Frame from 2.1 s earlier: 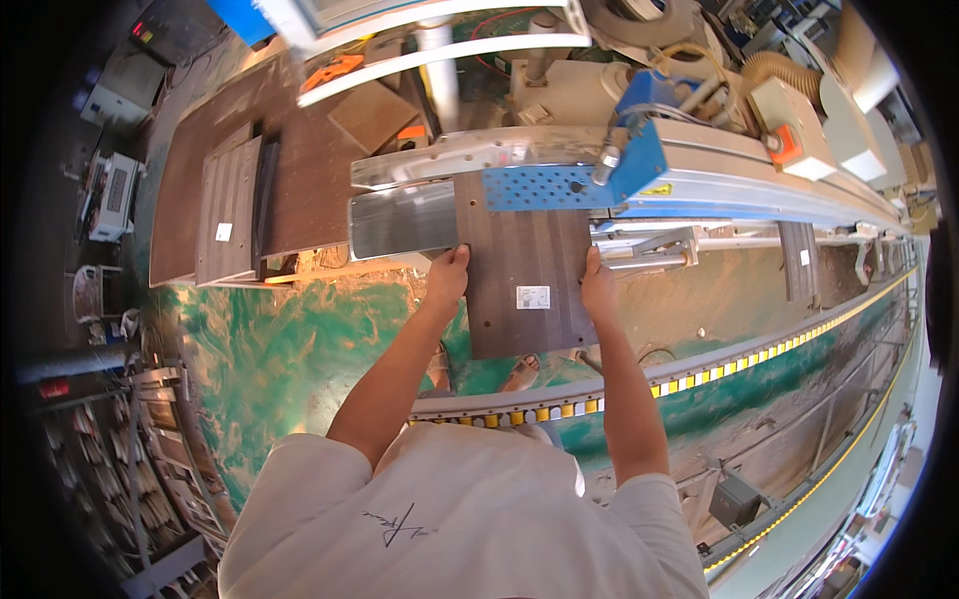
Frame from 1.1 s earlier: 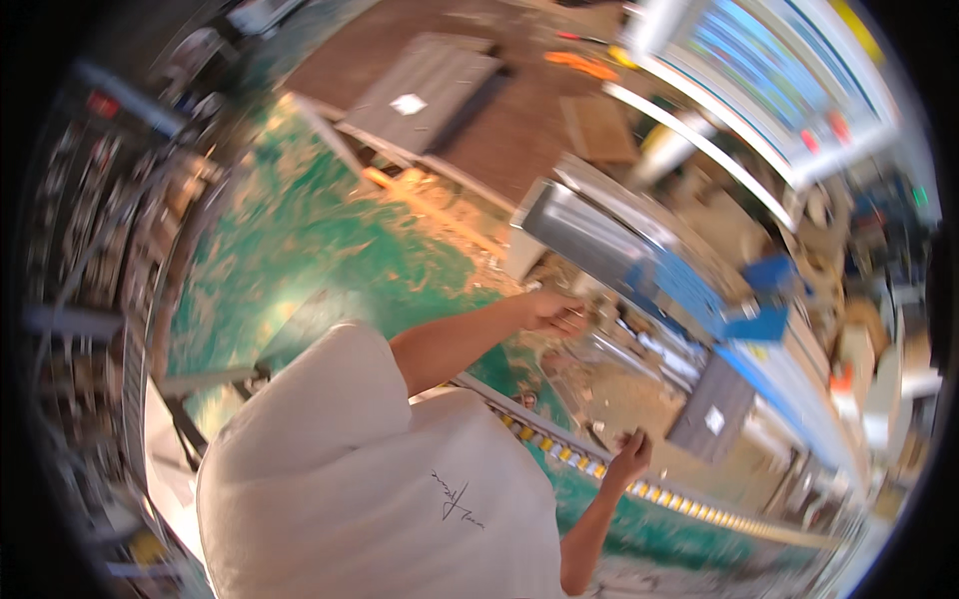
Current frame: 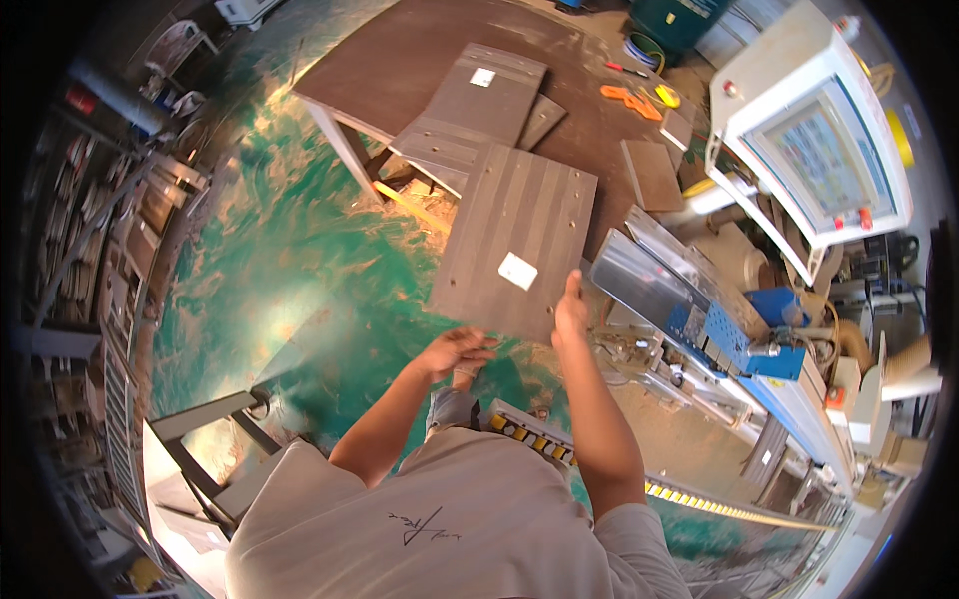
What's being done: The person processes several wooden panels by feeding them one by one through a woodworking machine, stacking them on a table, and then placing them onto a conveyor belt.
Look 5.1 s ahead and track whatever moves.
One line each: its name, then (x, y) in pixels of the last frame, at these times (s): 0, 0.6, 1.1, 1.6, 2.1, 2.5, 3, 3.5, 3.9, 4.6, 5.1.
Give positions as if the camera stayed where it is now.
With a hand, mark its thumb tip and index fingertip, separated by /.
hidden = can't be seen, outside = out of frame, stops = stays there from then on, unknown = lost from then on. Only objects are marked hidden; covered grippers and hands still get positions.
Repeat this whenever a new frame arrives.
square dark wood panel: (514, 243) (688, 363) (741, 418) (759, 440) (754, 443) (754, 443) (754, 443) (754, 443) (754, 443) (754, 443) hidden
square dark wood panel: (539, 120) (539, 120) (539, 120) (539, 120) (539, 120) (531, 134) (543, 269) (620, 343) (637, 357) (682, 394) (776, 462)
left hand: (481, 329)/(490, 325) (630, 315)/(621, 318) (667, 343)/(657, 346) (705, 367)/(693, 367) (576, 251)/(571, 245) (515, 181)/(514, 149) (476, 203)/(473, 202) (610, 308)/(606, 312) (644, 325)/(635, 325) (703, 367)/(693, 367) (486, 225)/(492, 228)
right hand: (578, 272)/(567, 281) (688, 383)/(668, 390) (716, 403)/(693, 413) (738, 430)/(737, 429) (568, 367)/(561, 365) (487, 196)/(483, 195) (554, 363)/(550, 359) (661, 392)/(640, 399) (695, 399)/(672, 409) (737, 439)/(731, 439) (640, 445)/(630, 444)

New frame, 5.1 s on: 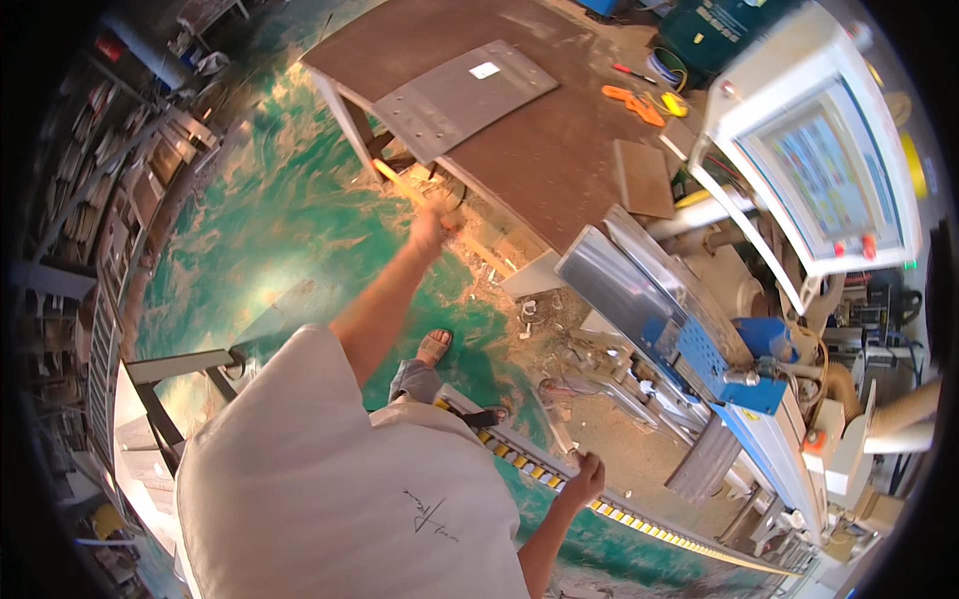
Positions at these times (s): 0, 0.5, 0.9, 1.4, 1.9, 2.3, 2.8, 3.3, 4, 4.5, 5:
rectangular dark wood panel with drilled holes: (465, 99) (437, 154) (414, 221) (581, 299) (634, 327) (658, 357) (687, 356) hidden hidden hidden hidden
long narrow dark wood panel: hidden hidden hidden hidden hidden hidden hidden (178, 492) (165, 480) (170, 474) (173, 458)
shorter narrow dark wood panel: hidden hidden hidden hidden hidden hidden hidden (153, 459) (148, 450) (154, 449) (156, 433)
long dark wood panel: hidden hidden hidden hidden hidden hidden hidden (130, 427) (136, 412) (141, 407) (142, 388)
long grooved dark wood panel: hidden hidden hidden hidden hidden hidden hidden (142, 442) (148, 429) (154, 424) (152, 404)
left hand: (458, 206)/(465, 211) (405, 222)/(410, 222) (334, 260)/(336, 254) (508, 252)/(502, 258) (556, 274)/(548, 279) (597, 303)/(588, 306) (635, 330)/(635, 314) (472, 496)/(480, 494) (177, 472)/(186, 497) (179, 468)/(195, 491) (182, 445)/(200, 459)
right hand: (595, 454)/(586, 451) (481, 247)/(477, 253) (481, 242)/(476, 251) (601, 375)/(604, 377) (630, 387)/(649, 402) (662, 408)/(673, 418) (470, 535)/(476, 529) (141, 403)/(137, 393) (138, 401)/(131, 389) (138, 389)/(135, 382) (136, 369)/(141, 348)

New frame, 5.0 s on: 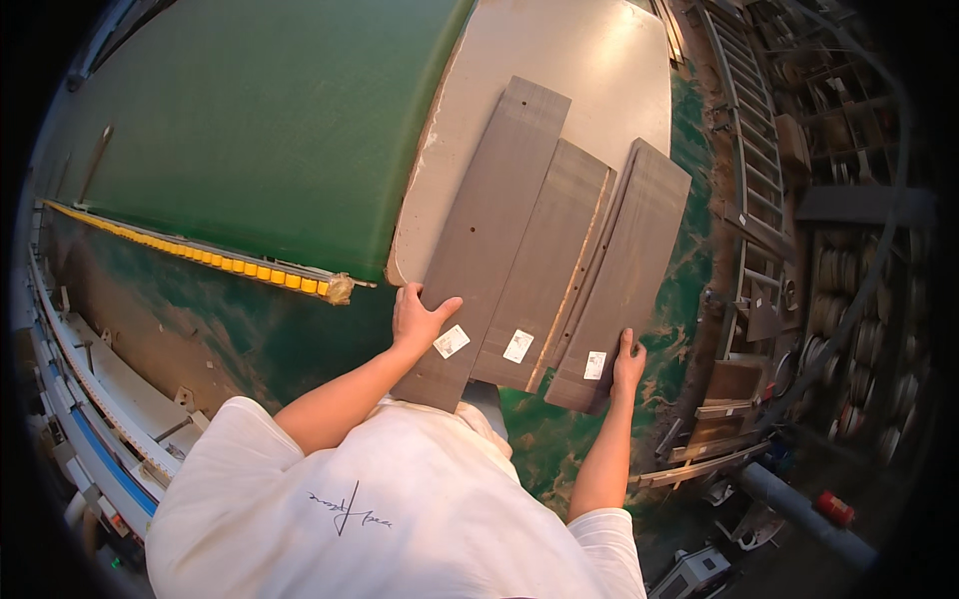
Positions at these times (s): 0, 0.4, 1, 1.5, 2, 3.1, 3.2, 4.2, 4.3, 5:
long narrow dark wood panel: (487, 240) (482, 249) (472, 260) (485, 249) (479, 253) (322, 590) outside outside stops
shorter narrow dark wood panel: (542, 262) (539, 266) (539, 263) (538, 260) (529, 259) (333, 595) outside outside stops
long dark wood panel: (626, 274) (613, 298) (482, 269) (478, 264) (479, 278) (336, 598) outside outside stops
long grooved dark wood panel: (586, 276) (579, 289) (558, 272) (587, 302) (494, 298) outside outside outside stops
narrow grooved dark wood panel: (94, 163) (94, 163) (94, 163) (94, 163) (94, 163) (94, 163) (94, 163) (94, 163) (413, 156) (250, 213)
left hand: (457, 302)/(423, 285) (458, 304)/(454, 307) (440, 297)/(456, 303) (446, 299)/(456, 303) (478, 318)/(476, 302) outside outside (373, 578)/(365, 579) (359, 560)/(342, 560) (348, 521)/(339, 521)
right hand: (628, 328)/(634, 342) (627, 360)/(611, 368) (564, 339)/(576, 348) (607, 362)/(589, 369) (543, 331)/(531, 323) outside/(344, 592) outside (382, 180)/(391, 173) (371, 181)/(381, 176) (260, 239)/(286, 219)

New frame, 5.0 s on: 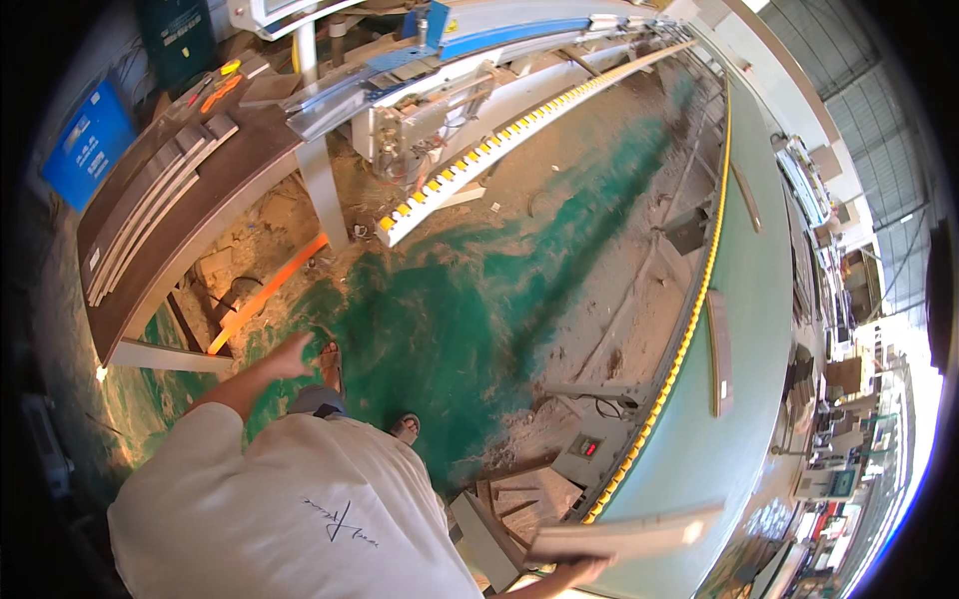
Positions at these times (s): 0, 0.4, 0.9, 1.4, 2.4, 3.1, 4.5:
narrow grooved dark wood panel: (626, 536) (400, 212) (325, 132) (338, 82) (411, 91) hidden hidden
narrow dark wood panel: (719, 353) (719, 353) (719, 353) (719, 353) hidden outside (385, 185)
left hand: (314, 368)/(313, 341) (327, 338)/(340, 320) (283, 202)/(271, 191) (284, 179)/(273, 149) (393, 120)/(391, 97) (290, 330)/(284, 332) (313, 280)/(322, 280)
right hand: (612, 548)/(604, 541) (419, 221)/(414, 227) (358, 136)/(380, 134) (383, 117)/(410, 112) (483, 294)/(486, 297) (510, 588)/outside (415, 181)/(405, 190)

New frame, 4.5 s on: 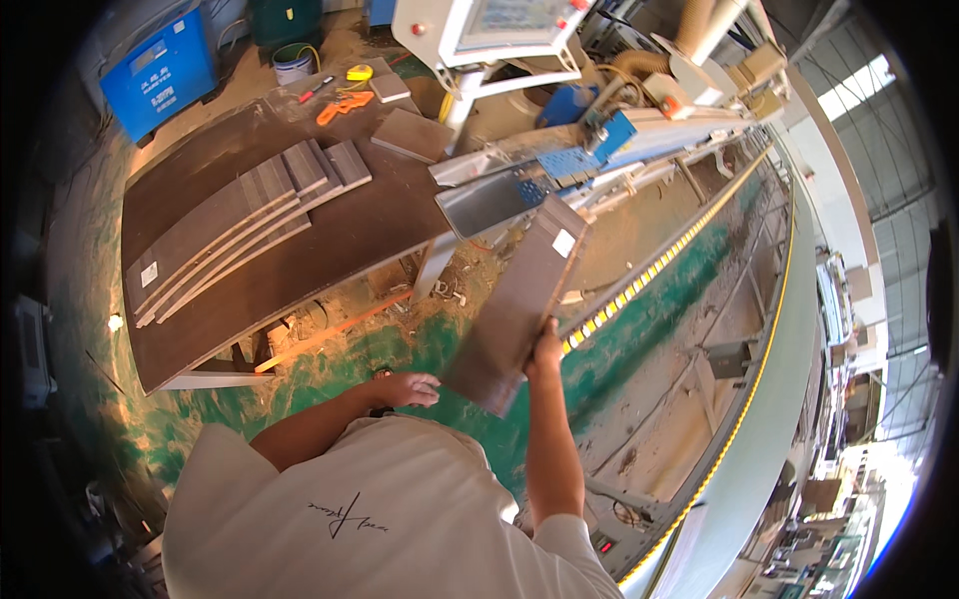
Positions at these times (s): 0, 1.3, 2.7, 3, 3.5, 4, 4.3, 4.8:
narrow dark wood panel: (518, 305) (501, 221) hidden hidden hidden hidden hidden hidden
wide long dark wood panel: hidden hidden outside outside outside (590, 456) (485, 306) (445, 220)
left hand: (435, 396)/(436, 388) (483, 239)/(485, 210) (383, 409)/(381, 404) (514, 488)/(515, 477) (409, 446)/(403, 437) (403, 438)/(399, 432) (411, 418)/(419, 408) (366, 323)/(335, 279)
right hand: (554, 319)/(536, 317) (568, 198)/(582, 198) outside outside outside (585, 497)/(569, 494) (515, 338)/(506, 343) (523, 242)/(546, 245)

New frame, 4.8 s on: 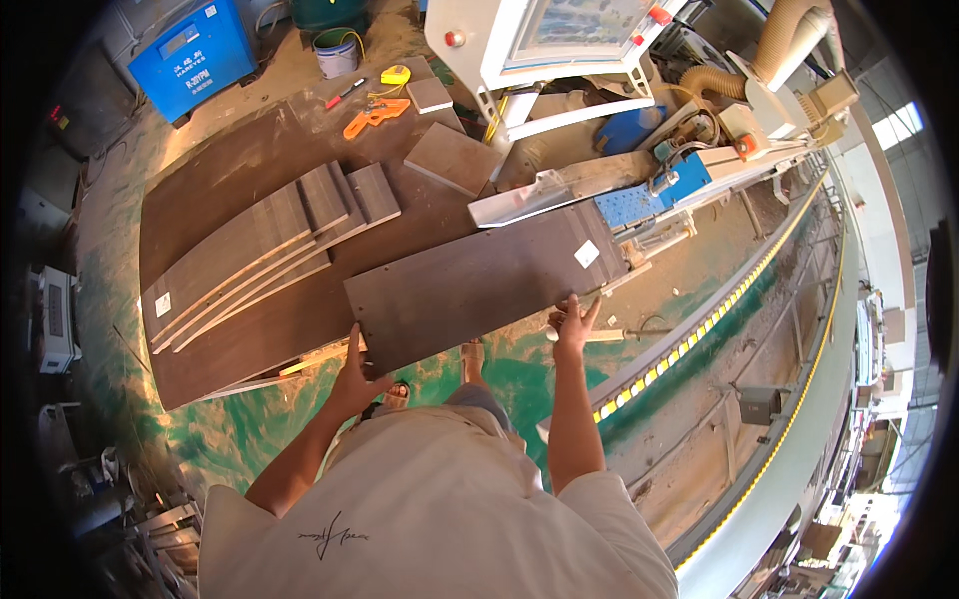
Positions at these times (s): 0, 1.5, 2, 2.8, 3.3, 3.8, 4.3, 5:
long grooved dark wood panel: (223, 256) (223, 256) (223, 256) (321, 322) (494, 280) (526, 256) (573, 238) (600, 231)
wide long dark wood panel: (482, 283) (605, 226) (736, 187) stops
left hand: (389, 380)/(358, 328) (553, 307)/(569, 261) (230, 324)/(218, 317) (232, 392)/(235, 386) (398, 369)/(366, 332) (426, 342)/(419, 301) (480, 316)/(486, 277) (541, 286)/(552, 251)
right hand: (569, 298)/(594, 299) (611, 286)/(605, 282) (349, 252)/(346, 235) (454, 304)/(450, 306) (594, 288)/(590, 287) (559, 274)/(588, 268) (596, 259)/(617, 254) (636, 242)/(649, 237)

